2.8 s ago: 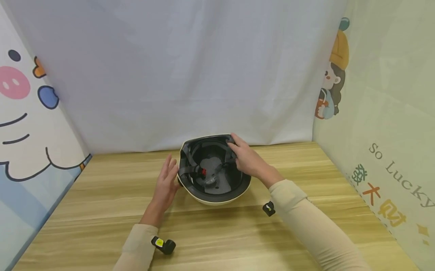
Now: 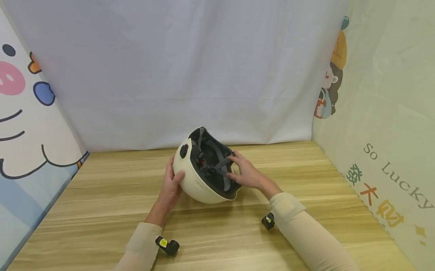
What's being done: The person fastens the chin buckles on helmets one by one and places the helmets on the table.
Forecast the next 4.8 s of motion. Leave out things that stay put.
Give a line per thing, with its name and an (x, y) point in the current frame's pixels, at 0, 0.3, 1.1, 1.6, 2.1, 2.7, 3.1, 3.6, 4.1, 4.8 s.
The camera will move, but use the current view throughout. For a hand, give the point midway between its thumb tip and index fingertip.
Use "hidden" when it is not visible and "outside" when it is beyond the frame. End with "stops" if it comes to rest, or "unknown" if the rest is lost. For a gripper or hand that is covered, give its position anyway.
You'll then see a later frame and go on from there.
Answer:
right hand: (224, 164) (223, 166) (224, 171) (222, 176) (219, 178) (218, 174) (220, 148) (208, 129) (201, 133) (201, 137)

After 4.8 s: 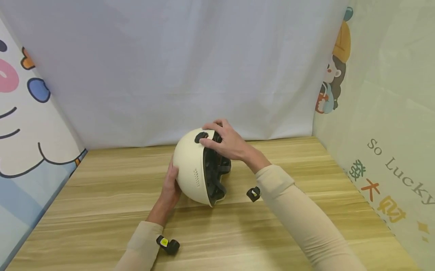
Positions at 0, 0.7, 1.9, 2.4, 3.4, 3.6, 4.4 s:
cream helmet with black lining: (200, 166) (204, 164) (202, 163) (204, 163) (207, 162) (209, 162) hidden
right hand: (201, 134) (212, 134) (214, 136) (216, 137) (222, 137) (224, 138) unknown

